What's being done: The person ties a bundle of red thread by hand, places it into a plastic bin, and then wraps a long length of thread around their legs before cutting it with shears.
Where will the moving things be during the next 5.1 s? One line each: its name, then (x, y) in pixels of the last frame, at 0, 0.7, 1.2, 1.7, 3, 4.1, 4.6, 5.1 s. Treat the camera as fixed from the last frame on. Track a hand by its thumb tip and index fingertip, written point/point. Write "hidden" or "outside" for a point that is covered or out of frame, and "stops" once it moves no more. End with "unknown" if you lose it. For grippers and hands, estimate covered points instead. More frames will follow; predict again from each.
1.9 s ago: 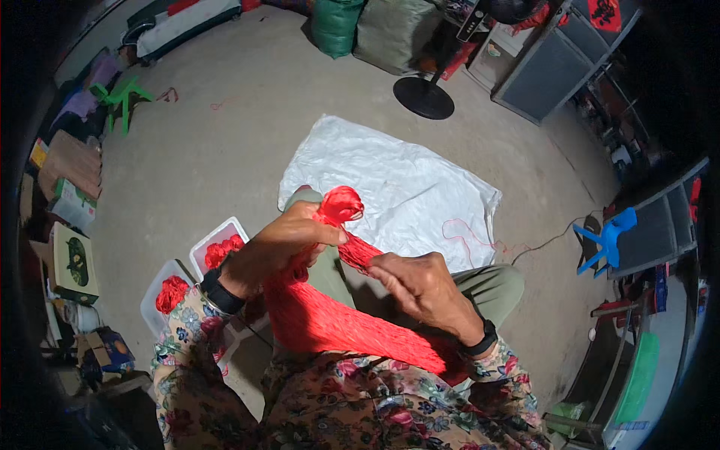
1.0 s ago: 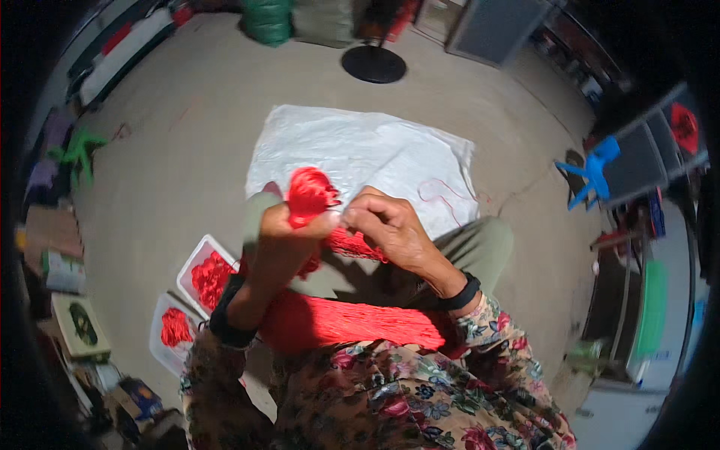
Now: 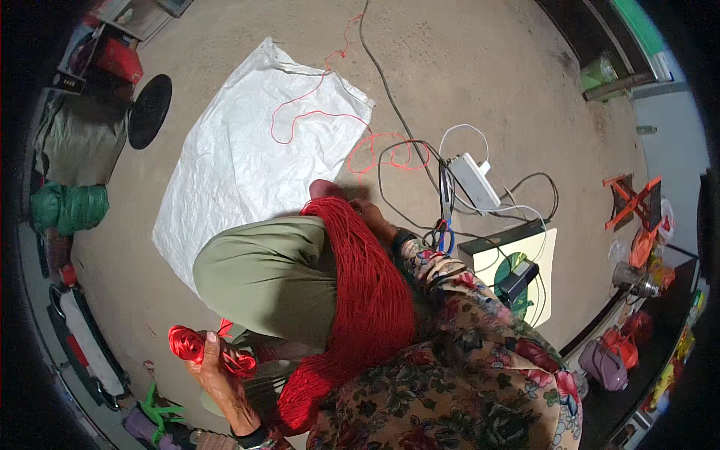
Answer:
small red thread bundle: (206, 351) (215, 356) (209, 360) (206, 390) (248, 390) (270, 393) (287, 409) (378, 381)
left hand: (208, 334)/(211, 342) (219, 340)/(221, 349) (213, 343)/(218, 351) (197, 374)/(208, 380) (261, 387)/(277, 396) (280, 388)/(286, 390) (306, 418)/(308, 407) (363, 389)/(355, 377)
right hand: (345, 211)/(346, 206) (350, 222)/(346, 210) (377, 204)/(373, 192) (229, 322)/(215, 304) (249, 386)/(249, 378) (275, 372)/(280, 375) (276, 352)/(283, 350) (293, 364)/(296, 358)

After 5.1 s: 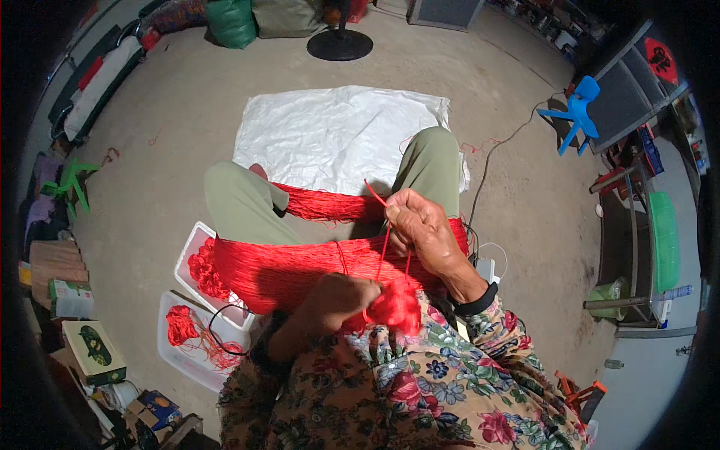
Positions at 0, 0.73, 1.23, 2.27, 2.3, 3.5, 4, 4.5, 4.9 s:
small red thread bundle: (389, 307) (367, 368) (361, 378) (358, 381) (357, 381) (358, 349) (361, 356) (358, 359) (340, 360)
left hand: (375, 301)/(366, 294) (360, 353)/(357, 354) (350, 366)/(352, 360) (340, 381)/(347, 366) (340, 380)/(347, 366) (347, 328)/(351, 336) (371, 332)/(377, 328) (357, 324)/(370, 330) (338, 313)/(353, 330)
right hand: (393, 210)/(391, 212) (415, 336)/(400, 328) (405, 317)/(390, 301) (382, 344)/(371, 341) (382, 343)/(373, 340) (369, 322)/(377, 316) (343, 313)/(347, 300) (348, 303)/(345, 293) (356, 315)/(345, 302)

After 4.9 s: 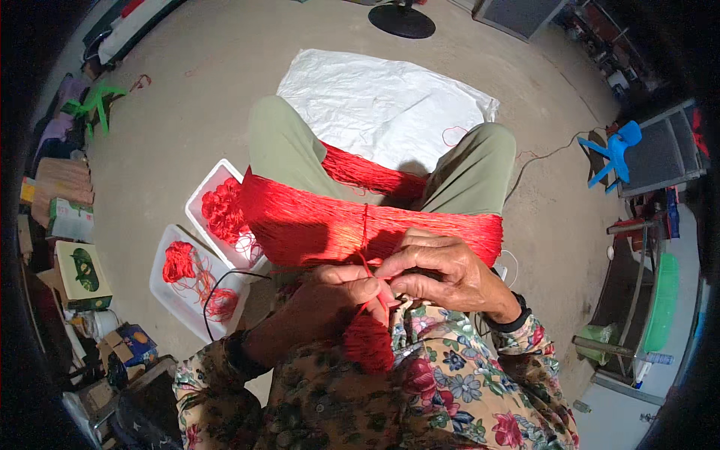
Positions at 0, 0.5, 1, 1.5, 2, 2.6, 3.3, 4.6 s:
small red thread bundle: (369, 337) (373, 333) (380, 352) (399, 359) (401, 354) (398, 351) (380, 316) (393, 334)
left hand: (379, 286)/(385, 307) (380, 304)/(378, 315) (375, 315)/(370, 303) (393, 339)/(412, 328) (397, 334)/(419, 319) (395, 342)/(411, 320) (354, 331)/(358, 317) (400, 306)/(407, 311)
right hand: (399, 293)/(390, 276) (402, 319)/(403, 313) (407, 338)/(395, 329) (410, 307)/(399, 291) (414, 317)/(402, 307) (418, 320)/(407, 312) (431, 327)/(425, 326) (429, 282)/(426, 277)

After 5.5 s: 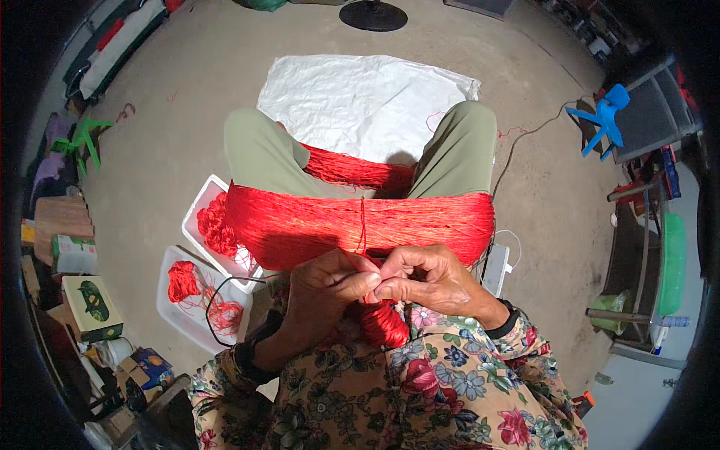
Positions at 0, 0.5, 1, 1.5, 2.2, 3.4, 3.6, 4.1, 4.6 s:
small red thread bundle: (380, 319) (383, 311) (380, 314) (382, 316) (382, 318) (385, 303) (392, 313) stops
left hand: (371, 277)/(371, 274) (373, 289)/(358, 278) (373, 295)/(376, 284) (373, 297)/(371, 294) (371, 302)/(364, 296) (372, 312)/(362, 308) (382, 306)/(388, 294) (402, 294)/(397, 299) (376, 307)/(392, 299)
right hand: (386, 291)/(383, 288) (390, 285)/(389, 286) (388, 294)/(390, 295) (390, 296)/(391, 297) (388, 304)/(386, 302) (425, 298)/(431, 297) (426, 294)/(429, 293) (430, 289)/(438, 286) (437, 288)/(437, 288)

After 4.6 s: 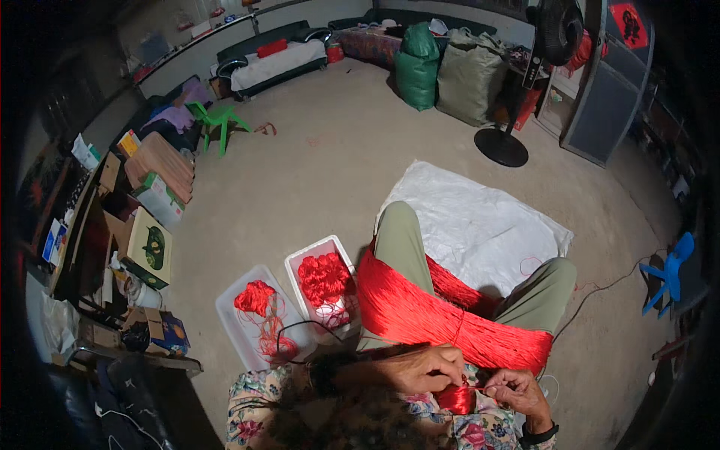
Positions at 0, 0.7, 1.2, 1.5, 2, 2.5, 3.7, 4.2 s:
small red thread bundle: (454, 396) (379, 254) (253, 310) (219, 329) (314, 277) (311, 278) hidden (308, 271)
left hand: (447, 387)/(458, 387) (359, 263)/(379, 261) (238, 305)/(246, 300) (210, 320)/(213, 317) (310, 268)/(316, 270) (320, 274)/(322, 273) (396, 220)/(402, 217) (310, 302)/(316, 300)
right hand: (490, 391)/(489, 392) (515, 304)/(512, 310) (492, 257)/(491, 266) (477, 253)/(478, 262) (481, 259)/(483, 267) (499, 264)/(501, 274) (587, 313)/(586, 304) (557, 255)/(553, 250)

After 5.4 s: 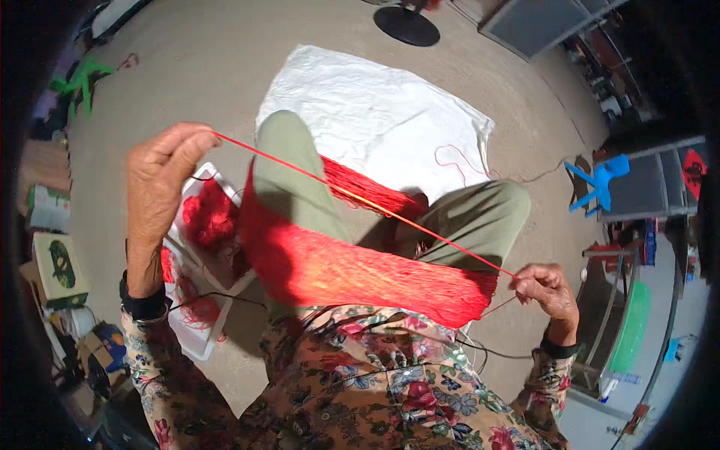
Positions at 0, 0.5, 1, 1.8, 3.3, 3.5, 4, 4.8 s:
long red thread strand: (366, 202) (411, 62) (387, 32) outside (401, 85) (353, 3) (430, 20) (395, 38)
left hand: (207, 138)/(211, 142) (325, 13)/(314, 14) (260, 42)/(258, 51) outside (122, 128)/(115, 155) outside/(312, 7) outside (294, 35)/(292, 44)
right hand: (518, 284)/(512, 283) (517, 122)/(520, 131) (528, 53)/(528, 55) (449, 48)/(435, 63) (434, 83)/(432, 89) (387, 16)/(369, 33) (556, 143)/(554, 151) (501, 60)/(496, 54)

